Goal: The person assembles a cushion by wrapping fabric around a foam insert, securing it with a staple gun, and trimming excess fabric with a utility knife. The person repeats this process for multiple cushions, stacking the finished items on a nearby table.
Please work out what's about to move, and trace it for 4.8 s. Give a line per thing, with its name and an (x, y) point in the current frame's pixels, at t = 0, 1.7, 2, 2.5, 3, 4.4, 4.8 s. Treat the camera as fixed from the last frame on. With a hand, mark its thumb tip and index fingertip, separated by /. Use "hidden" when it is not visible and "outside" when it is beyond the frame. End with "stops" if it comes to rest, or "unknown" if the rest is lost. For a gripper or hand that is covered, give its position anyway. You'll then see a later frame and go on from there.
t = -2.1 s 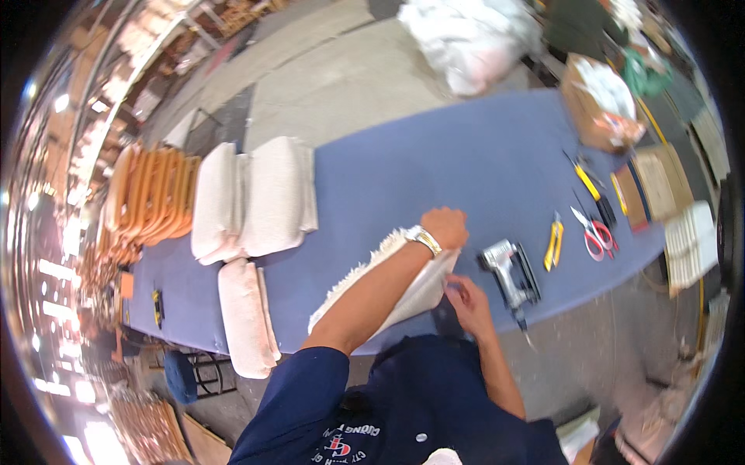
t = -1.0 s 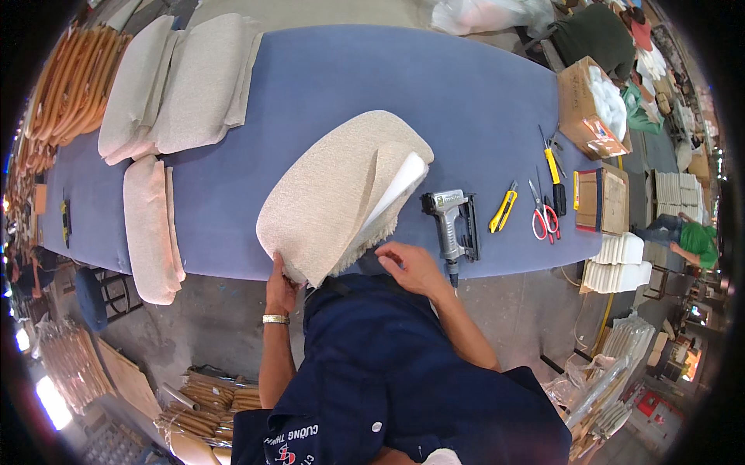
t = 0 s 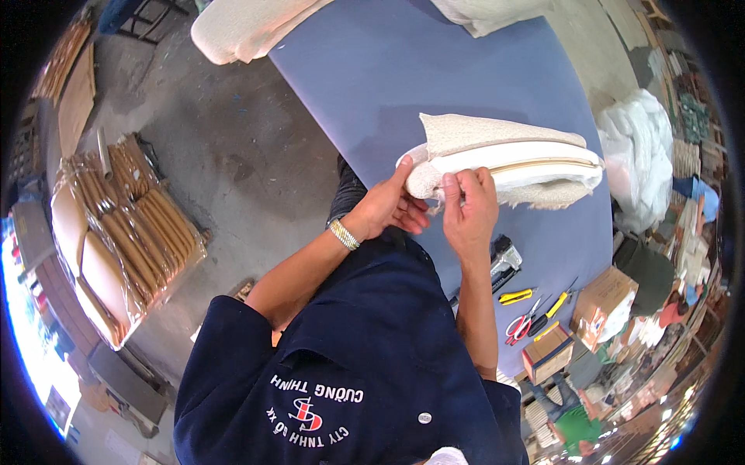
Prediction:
silver pneumatic staple gun: (503, 263) (503, 263) (503, 263) (491, 267) (504, 270) (454, 243) (448, 242)
left hand: (415, 164)/(427, 199) (430, 192)/(407, 154) (434, 207)/(417, 159) (436, 199)/(413, 154) (439, 197)/(412, 151) (410, 208)/(421, 166) (407, 205)/(427, 172)
right hand: (445, 177)/(453, 189) (439, 197)/(441, 200) (443, 210)/(442, 209) (484, 273)/(503, 270) (491, 271)/(494, 268) (442, 254)/(452, 228) (441, 251)/(453, 230)

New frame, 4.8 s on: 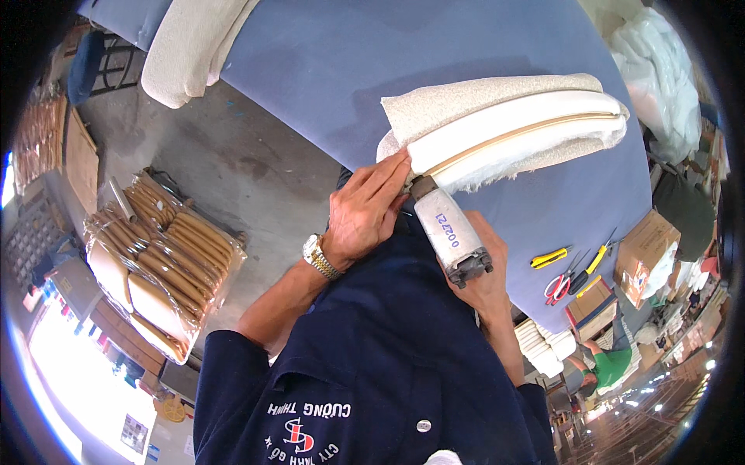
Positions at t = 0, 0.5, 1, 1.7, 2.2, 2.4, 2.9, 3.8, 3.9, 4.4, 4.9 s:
beige fabric-covered foam cushion: (503, 130) (506, 125) (503, 127) (502, 126) (505, 123) (505, 124) (505, 130) (401, 145) (392, 175) (391, 169) (382, 163)
silver pneumatic staple gun: (448, 230) (453, 237) (434, 234) (443, 224) (444, 221) (444, 222) (441, 221) (502, 247) stops
yellow utility knife: (549, 257) (549, 257) (549, 257) (549, 257) (549, 257) (549, 257) (549, 257) (549, 257) (549, 257) (591, 223) (300, 142)
left hand: (396, 197)/(406, 161) (391, 187)/(407, 148) (393, 192)/(405, 153) (398, 189)/(406, 144) (393, 183)/(399, 135) (394, 188)/(400, 138) (395, 189)/(400, 142) (267, 173)/(268, 145) (256, 172)/(259, 137) (277, 145)/(255, 113) (294, 120)/(281, 114)
right hand: (437, 247)/(448, 222) (441, 245)/(450, 220) (421, 258)/(437, 211) (431, 234)/(441, 207) (429, 237)/(438, 209) (427, 235)/(436, 212) (427, 235)/(437, 211) (527, 248)/(534, 246) (533, 253)/(537, 251) (594, 206)/(597, 203) (344, 134)/(327, 87)

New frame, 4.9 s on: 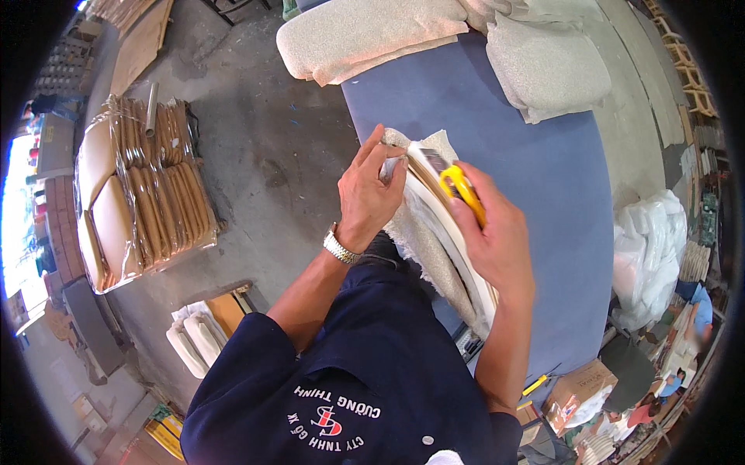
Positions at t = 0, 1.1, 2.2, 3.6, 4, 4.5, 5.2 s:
beige fabric-covered foam cushion: (440, 232) (440, 238) (445, 237) (429, 249) stops
yellow utility knife: (459, 188) (430, 150) (448, 150) (527, 345) stops
left hand: (400, 164)/(394, 153) (401, 151)/(396, 153) (415, 154)/(409, 153) (447, 207)/(447, 200) (476, 346)/(488, 352) (440, 145)/(439, 132) (366, 82)/(372, 90)
right hand: (456, 199)/(464, 163) (441, 170)/(435, 149) (461, 166)/(457, 150) (511, 316)/(515, 301) (487, 357)/(478, 351) (446, 393)/(448, 393) (480, 338)/(487, 340)

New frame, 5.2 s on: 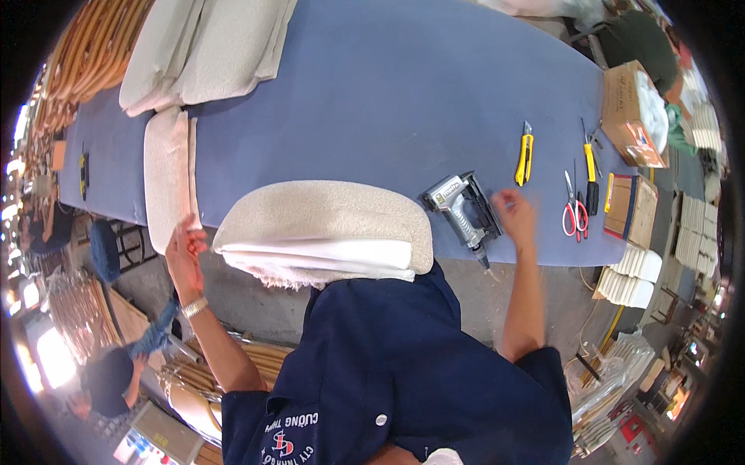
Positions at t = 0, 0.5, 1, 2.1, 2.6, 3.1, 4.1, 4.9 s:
beige fabric-covered foam cushion: (324, 235) (329, 234) (324, 192) (320, 158) (343, 147) (343, 134) (346, 133) (339, 130)
silver pneumatic staple gun: (462, 209) (499, 177) (506, 180) stops
left hand: (183, 226)/(195, 218) (225, 228)/(236, 229) (256, 243)/(241, 218) (262, 194)/(275, 188) (278, 195)/(304, 181) (321, 228)/(294, 211) (321, 223)/(297, 213) (316, 224)/(282, 208)
right hand: (491, 201)/(503, 192) (485, 192)/(496, 185) (441, 89)/(432, 81) (390, 189)/(376, 213) (331, 200)/(344, 222) (296, 196)/(326, 212) (303, 204)/(333, 214) (315, 202)/(319, 211)

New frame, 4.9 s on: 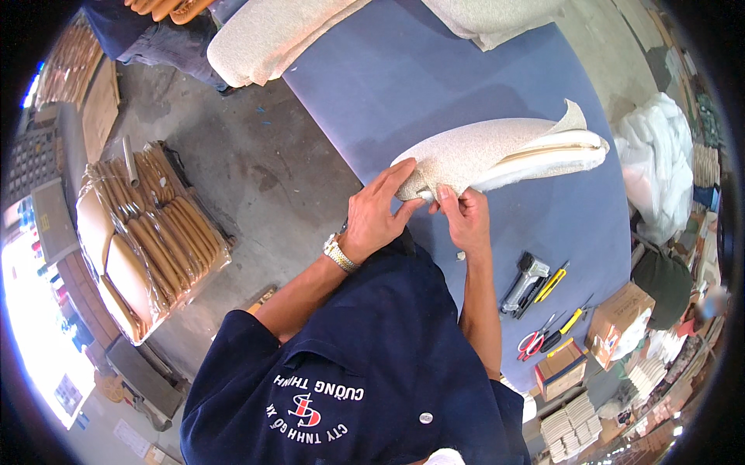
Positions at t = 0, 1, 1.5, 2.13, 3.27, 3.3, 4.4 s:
left hand: (418, 202)/(411, 162) (413, 198)/(413, 169) (413, 197)/(411, 165) (408, 188)/(420, 158) (413, 181)/(406, 145) (409, 179)/(406, 144) (425, 170)/(407, 128)
right hand: (439, 188)/(430, 194) (446, 177)/(437, 198) (438, 178)/(433, 202) (428, 178)/(421, 184) (432, 187)/(420, 197) (432, 186)/(419, 196) (426, 180)/(417, 180)

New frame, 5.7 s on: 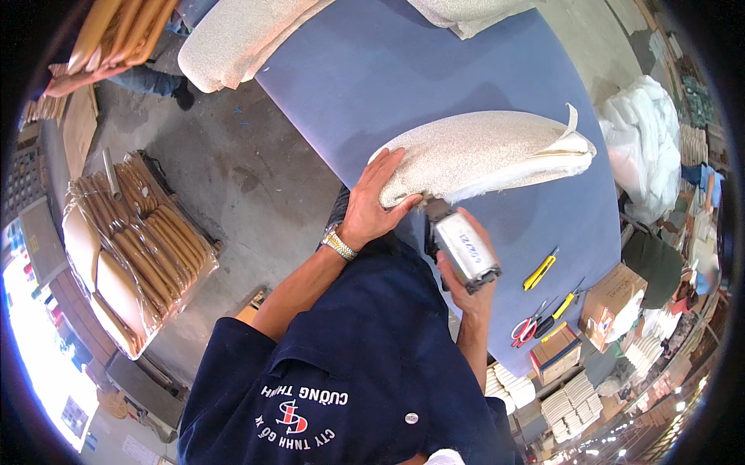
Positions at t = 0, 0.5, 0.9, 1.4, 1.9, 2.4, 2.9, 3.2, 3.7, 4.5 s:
beige fabric-covered foam cushion: (484, 155) (482, 154) (482, 153) (485, 154) (486, 151) (494, 143) (485, 169) (469, 176) (475, 175) (464, 187)
silver pneumatic staple gun: (462, 244) (443, 239) (438, 237) (432, 234) (433, 221) (434, 234) (494, 259) (493, 278) (514, 283) (514, 283)
left hand: (413, 198)/(402, 151) (405, 205)/(404, 154) (402, 208)/(405, 156) (400, 212)/(409, 161) (390, 192)/(397, 141) (384, 178)/(407, 139) (403, 214)/(401, 158) (383, 218)/(399, 171) (377, 211)/(394, 169) (338, 207)/(362, 161)
right hand: (440, 254)/(460, 214) (427, 254)/(443, 208) (424, 252)/(436, 209) (419, 248)/(432, 205) (416, 225)/(429, 181) (411, 230)/(428, 185) (475, 260)/(498, 242) (500, 273)/(513, 266) (539, 188)/(537, 205) (545, 213)/(539, 215)

